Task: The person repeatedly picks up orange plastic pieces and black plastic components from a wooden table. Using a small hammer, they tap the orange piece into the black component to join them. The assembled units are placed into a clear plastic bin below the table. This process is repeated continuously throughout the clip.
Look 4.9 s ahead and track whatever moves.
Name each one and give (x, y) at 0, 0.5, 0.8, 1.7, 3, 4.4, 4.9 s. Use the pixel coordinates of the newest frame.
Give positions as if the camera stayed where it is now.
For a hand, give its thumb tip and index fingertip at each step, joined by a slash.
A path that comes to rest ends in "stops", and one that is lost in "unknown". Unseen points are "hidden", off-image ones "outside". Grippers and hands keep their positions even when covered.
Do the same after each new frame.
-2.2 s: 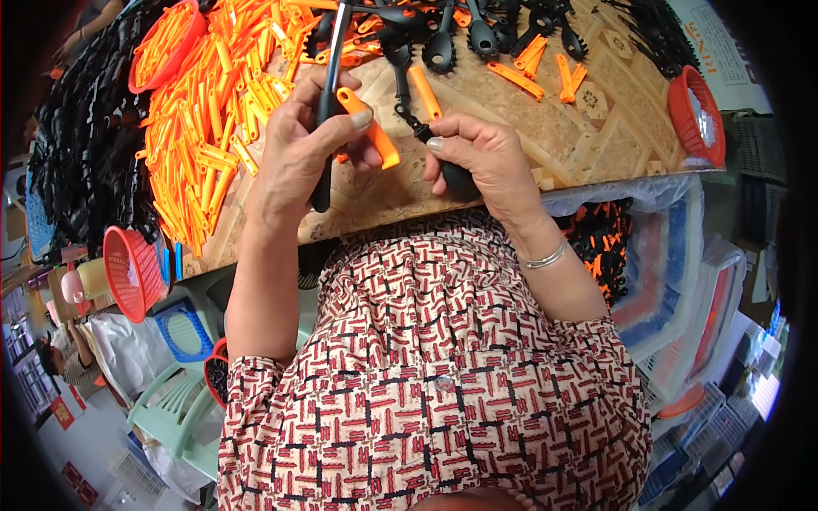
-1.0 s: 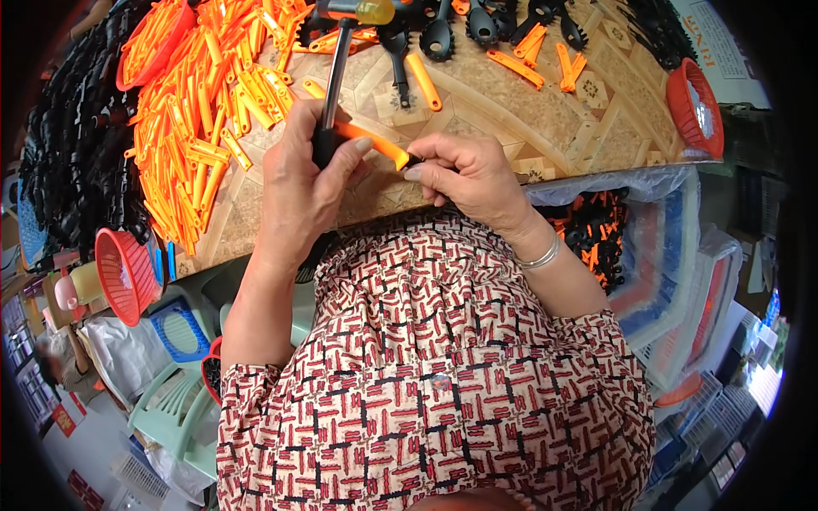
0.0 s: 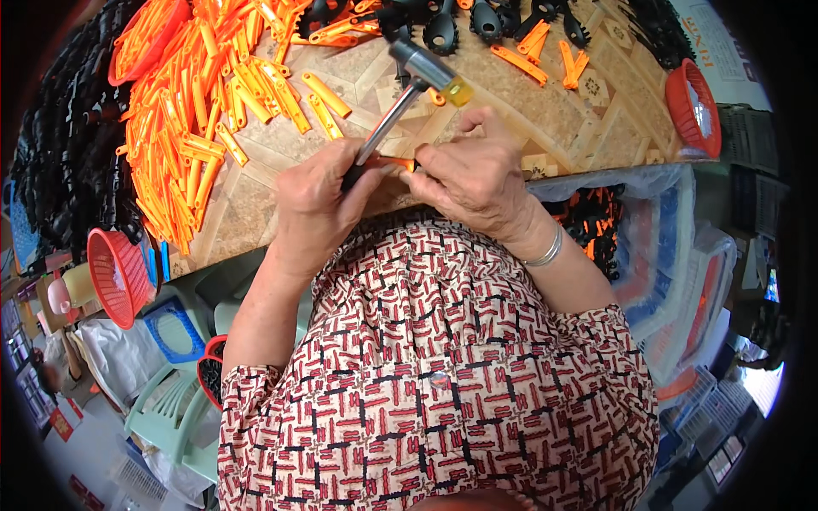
small hammer: (377, 135) (437, 140) (457, 98) (435, 107) (422, 176) (327, 139) (251, 131)
black pasta spoon: (424, 166) (508, 199) (516, 197) (481, 228) (489, 230) hidden hidden
orange handle half: (390, 162) (451, 173) (475, 156) hidden hidden hidden hidden
orange handle cover: (435, 95) (435, 95) (443, 111) (464, 160) (469, 162) hidden hidden
left hand: (382, 168)/(371, 155) (438, 170)/(430, 145) (433, 104)/(445, 92) (457, 135)/(452, 127) (372, 207)/(409, 176) (318, 178)/(312, 142) (259, 162)/(249, 136)
right hand: (413, 175)/(431, 169) (495, 211)/(481, 176) (507, 203)/(513, 182) (466, 196)/(463, 203) (473, 187)/(467, 204) (530, 26)/(521, 15) outside

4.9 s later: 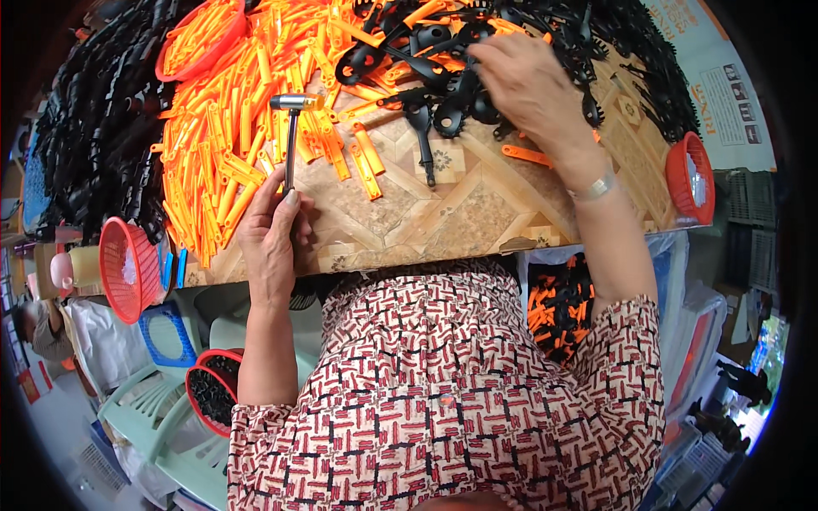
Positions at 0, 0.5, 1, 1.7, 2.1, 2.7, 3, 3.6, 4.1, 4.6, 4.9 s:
small hammer: (290, 164) (346, 173) (363, 129) (405, 163) (435, 197) (450, 213) (451, 208) (423, 228) (444, 197) (471, 216) (476, 219)
black pasta spoon with orange handle: hidden (455, 52) (475, 253) (473, 249) (474, 253) (473, 253) (472, 250) (476, 243) (475, 241) (475, 250) (476, 255)
orange handle cover: (368, 149) (368, 149) (383, 135) (423, 195) (451, 222) (459, 230) (459, 227) (456, 212) (458, 215) (467, 231) (469, 234)
left hand: (294, 193)/(286, 167) (344, 189)/(340, 165) (357, 145)/(364, 119) (396, 202)/(399, 185) (423, 217)/(433, 200) (441, 224)/(450, 209) (439, 218)/(450, 199) (380, 253)/(406, 220) (435, 216)/(441, 192) (456, 220)/(466, 209) (457, 223)/(469, 213)
right hand: (479, 66)/(481, 56) (451, 83)/(455, 73) (482, 270)/(467, 265) (483, 261)/(466, 269) (481, 261)/(470, 275) (480, 260)/(471, 274) (480, 257)/(471, 272) (481, 252)/(470, 267) (480, 248)/(469, 262) (478, 254)/(461, 252) (487, 241)/(464, 259)

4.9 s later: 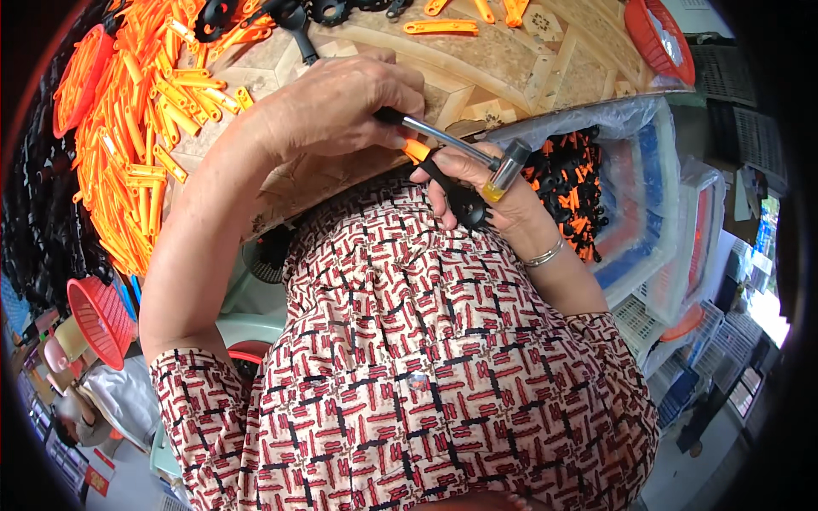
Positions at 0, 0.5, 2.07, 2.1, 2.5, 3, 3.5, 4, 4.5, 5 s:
small hammer: (419, 126) (429, 130) (238, 160) (231, 161) (208, 62) (208, 24) (165, 54) (188, 51) (245, 62) (220, 86)
black pasta spoon with orange handle: (433, 170) (436, 174) (536, 173) (551, 172) hidden hidden hidden hidden hidden hidden
orange handle cover: (413, 148) (416, 152) (505, 143) (523, 145) hidden hidden hidden hidden hidden hidden
black pasta spoon: (299, 31) (299, 31) (299, 31) (299, 31) (299, 31) (313, 19) hidden hidden hidden hidden
black pasta spoon with orange handle: hidden hidden hidden hidden hidden hidden (200, 9) (203, 23) (387, 101) (394, 162)
orange handle cover: hidden hidden hidden hidden hidden (211, 75) (241, 94) (241, 94) (241, 94) (264, 99)
orange handle cover: hidden hidden hidden hidden hidden (181, 114) (207, 115) stops
orange handle cover: (244, 100) (244, 100) (244, 100) (244, 100) (244, 100) (296, 52) (335, 89) stops
left hand: (397, 139)/(409, 122) (408, 136)/(417, 122) (252, 185)/(226, 151) (246, 188)/(222, 158) (222, 74)/(202, 68) (215, 46)/(222, 27) (179, 60)/(175, 69) (202, 57)/(195, 65) (241, 73)/(241, 57) (244, 114)/(245, 104)
right hand: (442, 150)/(421, 178) (430, 151)/(426, 186) (519, 165)/(521, 178) (542, 171)/(544, 179) (353, 116)/(325, 80) (351, 5)/outside outside (247, 8)/outside (420, 119)/(416, 129) (408, 171)/(419, 189)

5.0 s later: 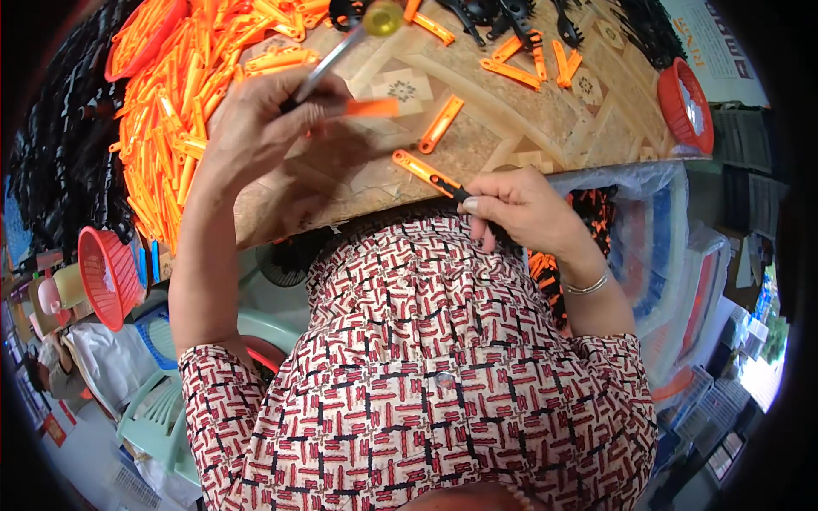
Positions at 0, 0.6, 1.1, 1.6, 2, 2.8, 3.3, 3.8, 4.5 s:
small hammer: (312, 80) (403, 148) (410, 150) (361, 188) (289, 172) (252, 72) (296, 95) (303, 84) (431, 136)
black pasta spoon with orange handle: (459, 194) (444, 203) (445, 204) (443, 205) (440, 198) hidden hidden hidden hidden
orange handle cover: (362, 109) (417, 182) (416, 181) (406, 166) (404, 161) hidden hidden hidden hidden
black pasta spoon with orange handle: hidden hidden hidden hidden hidden hidden outside (532, 15) (499, 198)
orange handle cover: (315, 107) (315, 107) (315, 107) (315, 107) (315, 107) (315, 107) (315, 107) (328, 88) (468, 148)
left hand: (330, 114)/(330, 105) (397, 170)/(396, 157) (391, 166)/(397, 142) (331, 222)/(346, 181) (302, 198)/(297, 161) (286, 68)/(291, 63) (311, 116)/(302, 107) (318, 107)/(306, 113) (431, 161)/(425, 142)
right hand: (463, 203)/(468, 221) (443, 206)/(439, 223) (434, 195)/(442, 224) (432, 191)/(425, 207) (430, 185)/(424, 204) (443, 23)/(449, 14) outside outside (495, 209)/(500, 195)

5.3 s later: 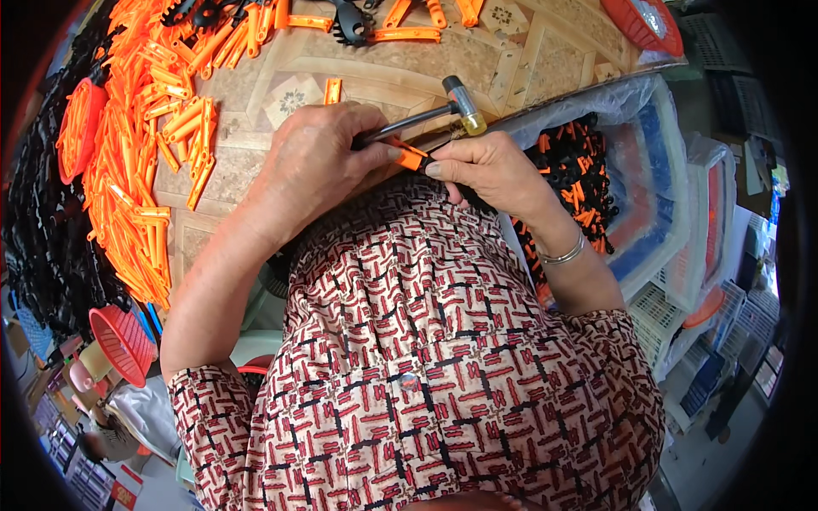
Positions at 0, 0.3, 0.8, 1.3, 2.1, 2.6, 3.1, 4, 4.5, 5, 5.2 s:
small hammer: (390, 128) (395, 127) (397, 122) (345, 144) (193, 168) (339, 82) (296, 83) (344, 93) (390, 94) (405, 103) (325, 121)
orange handle cover: (401, 152) (407, 154) (407, 145) (394, 132) hidden hidden hidden hidden hidden hidden hidden
black pasta spoon with orange handle: (348, 13) (348, 13) (348, 13) (348, 13) (348, 13) outside (458, 21) (448, 150) (454, 156) (455, 162) (461, 173)
orange handle cover: (332, 93) (332, 93) (332, 93) (332, 93) (332, 93) (346, 95) (312, 98) (394, 133) (416, 135) stops
left hand: (389, 157)/(382, 134) (396, 152)/(386, 129) (394, 138)/(392, 107) (319, 193)/(327, 142) (221, 183)/(214, 160) (356, 122)/(330, 111) (306, 114)/(294, 117) (371, 126)/(370, 115) (381, 125)/(377, 114) (393, 126)/(391, 98) (346, 158)/(330, 121)
right hand: (429, 168)/(434, 182) (431, 167)/(439, 185) (430, 151)/(444, 183) (427, 152)/(424, 176) (582, 126)/(582, 123) outside (497, 55)/(484, 56) (460, 164)/(447, 169) (461, 162)/(449, 174) (445, 154)/(457, 186) (450, 163)/(460, 194)

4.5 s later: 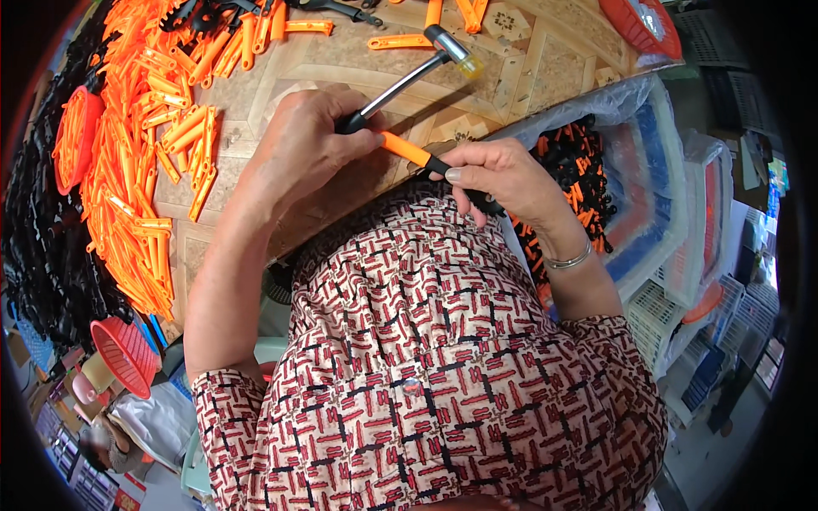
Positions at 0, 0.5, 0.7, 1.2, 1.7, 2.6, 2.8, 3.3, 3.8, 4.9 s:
small hammer: (376, 105) (391, 114) (312, 135) (343, 184) (230, 169) (191, 196) (192, 180) (208, 143) (267, 126) (384, 118)
black pasta spoon with orange handle: (438, 166) (441, 172) (448, 182) (434, 167) (559, 171) hidden hidden hidden hidden hidden
orange handle cover: (401, 147) (405, 148) (406, 150) (395, 135) (521, 154) hidden hidden hidden hidden hidden
black pasta spoon with orange handle: hidden hidden hidden hidden hidden hidden hidden outside (453, 173) (449, 168)
orange handle cover: hidden hidden hidden hidden hidden (220, 133) (220, 133) (215, 133) (309, 131) (404, 149)
left hand: (368, 136)/(364, 125) (379, 137)/(377, 110) (334, 171)/(317, 134) (332, 207)/(335, 165) (236, 198)/(223, 171) (213, 207)/(209, 196) (216, 192)/(212, 181) (223, 159)/(208, 147) (294, 154)/(294, 145) (379, 141)/(364, 121)
right hand: (448, 170)/(437, 182) (432, 162)/(445, 193) (438, 170)/(448, 200) (428, 161)/(424, 174) (555, 167)/(556, 176) outside outside outside (457, 172)/(460, 183) (434, 157)/(444, 175)

